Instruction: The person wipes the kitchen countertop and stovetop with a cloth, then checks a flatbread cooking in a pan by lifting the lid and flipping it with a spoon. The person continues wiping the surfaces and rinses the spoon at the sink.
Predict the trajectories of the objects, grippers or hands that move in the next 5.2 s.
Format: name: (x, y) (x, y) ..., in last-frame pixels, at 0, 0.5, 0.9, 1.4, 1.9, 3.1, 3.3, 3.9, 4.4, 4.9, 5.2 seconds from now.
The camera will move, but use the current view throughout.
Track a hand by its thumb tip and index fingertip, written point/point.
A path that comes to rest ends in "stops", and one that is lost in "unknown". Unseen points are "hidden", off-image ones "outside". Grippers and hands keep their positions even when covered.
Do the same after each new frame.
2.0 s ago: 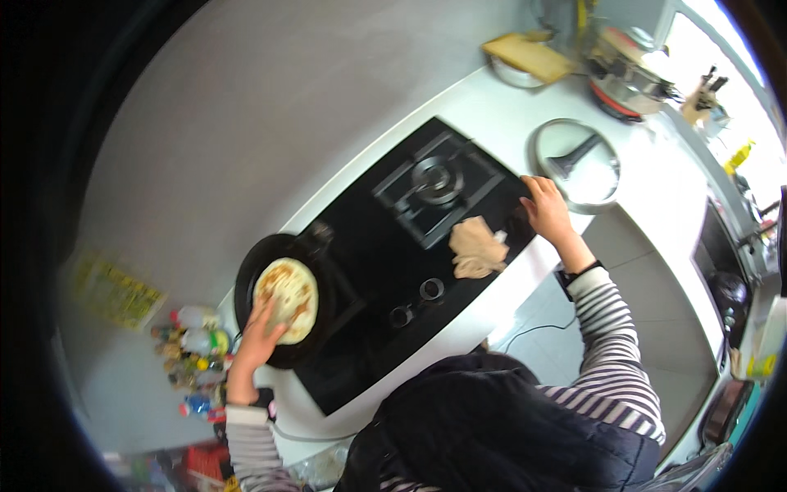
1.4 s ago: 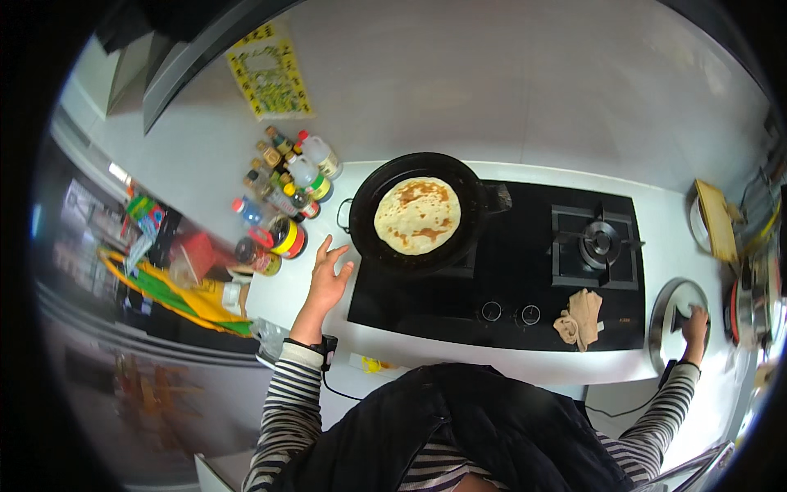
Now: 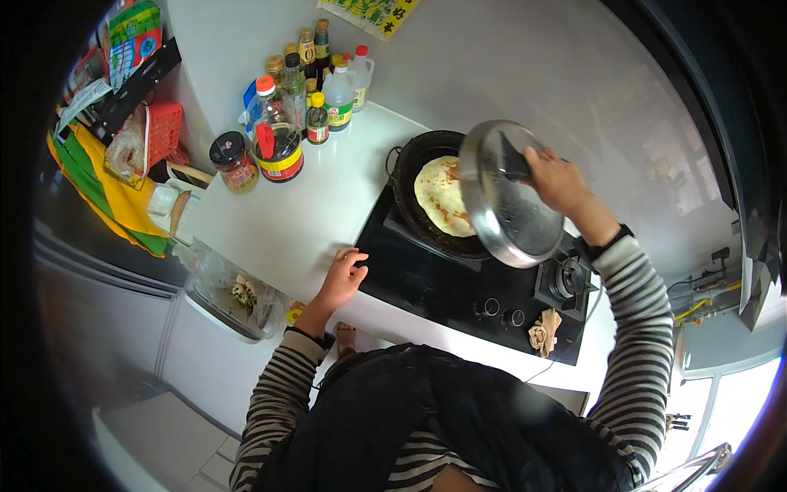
glass pan lid with steel rim and black handle: (513, 193) (459, 192) (459, 194) (467, 192) stops
beige cleaning cloth: (545, 332) (545, 332) (545, 332) (545, 332) (537, 322) (578, 328) (547, 339) (586, 311) (587, 307) (589, 280) (593, 295)
left hand: (364, 268)/(365, 256) (365, 279)/(368, 264) (359, 278)/(363, 264) (355, 275)/(360, 263) (380, 294)/(384, 278) (425, 324)/(426, 296) (424, 323)/(426, 295) (453, 323)/(439, 304) (459, 329)/(449, 312) unknown
right hand: (524, 182)/(531, 160) (462, 175)/(465, 153) (460, 176)/(460, 151) (534, 243)/(542, 230) (527, 322)/(549, 311) (565, 326)/(575, 323) (531, 346)/(547, 337) (576, 316)/(586, 308) (578, 318)/(580, 312) (577, 289)/(583, 278) (581, 298)/(589, 287)

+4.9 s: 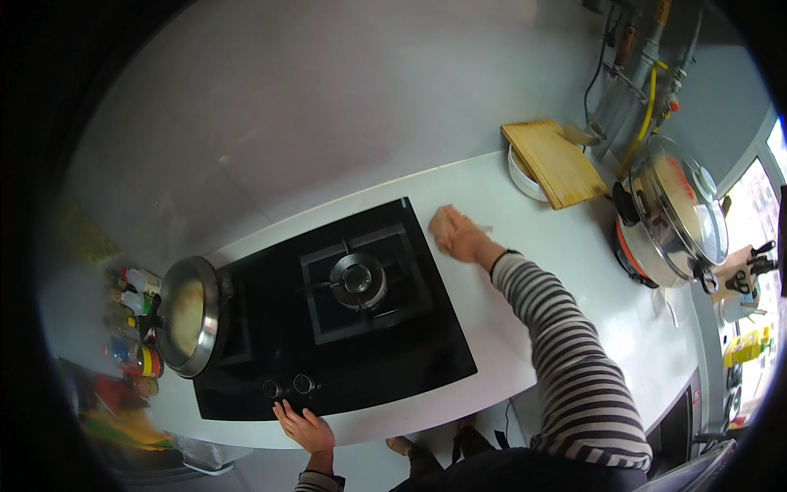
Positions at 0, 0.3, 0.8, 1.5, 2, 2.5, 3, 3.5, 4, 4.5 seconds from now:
beige cleaning cloth: (443, 226) (477, 231) (439, 208) (469, 176) (463, 169) (434, 182) (447, 192) (460, 202) (420, 186) (471, 207)
right hand: (446, 246)/(447, 223) (466, 247)/(474, 222) (440, 220)/(445, 196) (460, 185)/(457, 177) (454, 181)/(452, 171) (440, 196)/(437, 184) (446, 208)/(447, 189) (460, 211)/(457, 198) (422, 192)/(418, 188) (467, 223)/(468, 207)

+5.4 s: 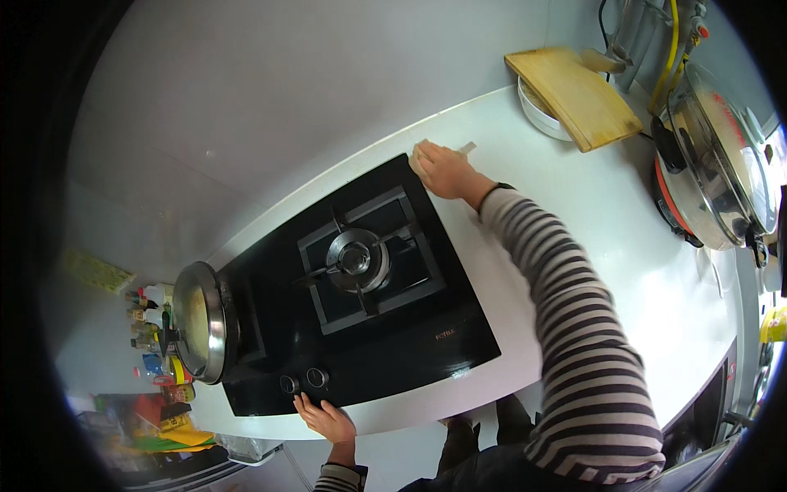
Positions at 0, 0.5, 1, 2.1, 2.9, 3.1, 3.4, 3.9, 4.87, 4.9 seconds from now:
beige cleaning cloth: (423, 161) (462, 177) (603, 186) (648, 317) (499, 358) (470, 378) (481, 363) (454, 379) (243, 412) (239, 410)
left hand: (321, 402)/(301, 396) (321, 400)/(302, 393) (319, 395)/(301, 389) (318, 379)/(298, 373) (321, 377)/(301, 372) (324, 377)/(303, 372) (329, 380)/(305, 375) (309, 458)/(301, 452) outside outside
right hand: (426, 177)/(421, 164) (463, 197)/(461, 188) (583, 185)/(587, 175) (638, 312)/(645, 303) (489, 371)/(493, 352) (472, 393)/(468, 386) (469, 378)/(477, 360) (451, 388)/(453, 373) (251, 424)/(240, 406) (247, 423)/(236, 405)

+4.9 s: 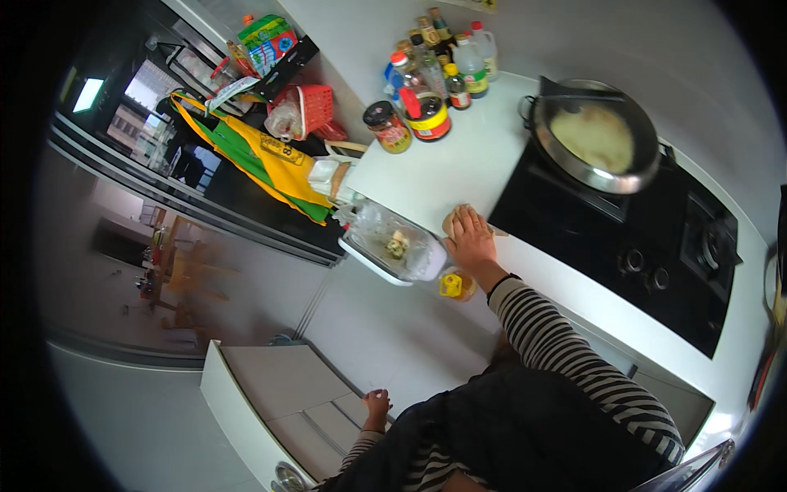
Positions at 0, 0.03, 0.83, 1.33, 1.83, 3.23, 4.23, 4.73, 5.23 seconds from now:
beige cleaning cloth: (459, 223) (452, 217) (395, 189) (385, 195) (429, 194) (503, 206) (477, 206) (514, 129) (512, 110)
left hand: (389, 389)/(387, 390) (385, 391)/(384, 392) (336, 313)/(336, 314) (331, 318)/(331, 319) (322, 268)/(320, 262) (429, 203)/(428, 183) (430, 209)/(430, 185) (427, 213)/(430, 189) (427, 215)/(430, 191)
right hand: (453, 241)/(462, 215) (444, 235)/(454, 209) (388, 204)/(392, 179) (383, 211)/(385, 186) (421, 209)/(436, 187) (487, 214)/(507, 194) (455, 222)/(473, 197) (497, 136)/(517, 124) (499, 116)/(515, 104)

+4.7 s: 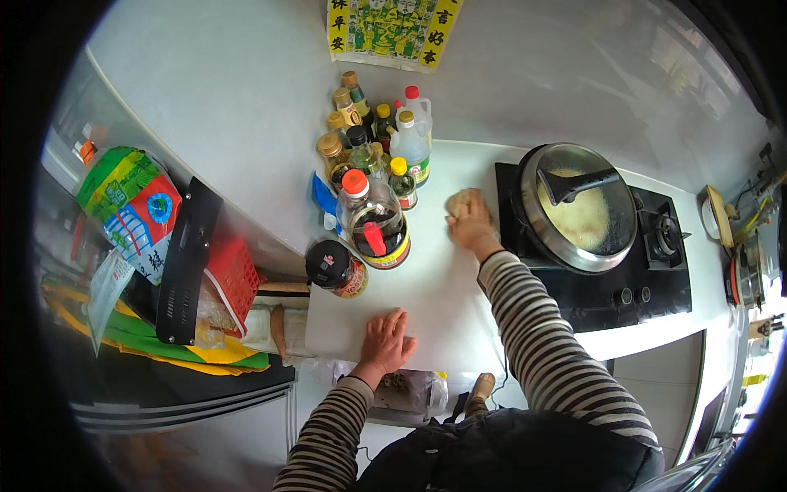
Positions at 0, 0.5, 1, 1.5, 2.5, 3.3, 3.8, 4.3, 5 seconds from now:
beige cleaning cloth: (462, 207) (446, 181) (470, 176) (446, 308) (594, 281) (563, 312) (613, 316) (626, 332) (627, 306)
left hand: (413, 341)/(405, 315) (415, 344)/(406, 318) (413, 347)/(405, 320) (408, 332)/(399, 306) (396, 332)/(392, 308) (429, 308)/(422, 291) (566, 334)/(567, 312) (559, 339)/(562, 316) (557, 340)/(560, 318)
right hand: (447, 222)/(462, 199) (434, 194)/(446, 172) (456, 173)/(481, 163) (439, 325)/(440, 302) (576, 287)/(588, 273) (557, 326)/(561, 315) (621, 299)/(620, 288) (623, 328)/(632, 305) (623, 299)/(621, 286)

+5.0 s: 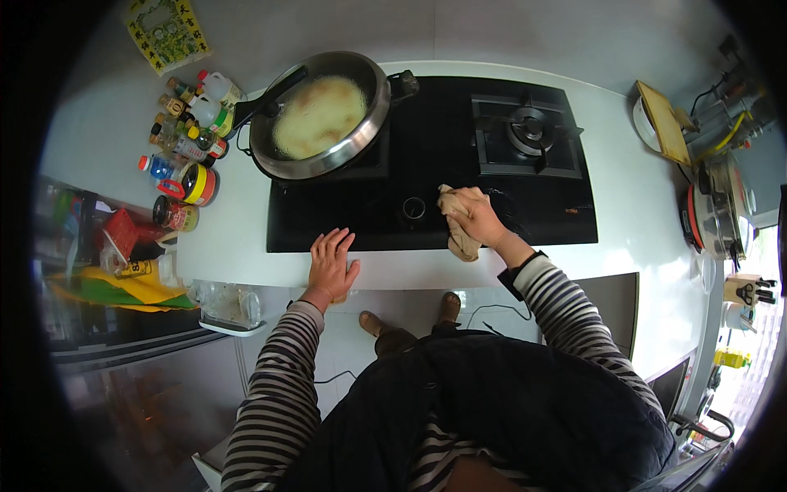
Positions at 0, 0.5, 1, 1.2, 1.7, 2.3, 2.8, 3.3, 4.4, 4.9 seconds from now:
beige cleaning cloth: (459, 224) (461, 222) (424, 211) (422, 219) (428, 221) (412, 179) (423, 128) (421, 132) (447, 93) (436, 127)
right hand: (451, 214)/(445, 198) (459, 210)/(451, 194) (430, 216)/(417, 204) (429, 235)/(408, 218) (430, 229)/(420, 208) (403, 199)/(398, 182) (410, 144)/(398, 125) (418, 154)/(407, 143) (433, 113)/(434, 95) (443, 159)/(427, 142)

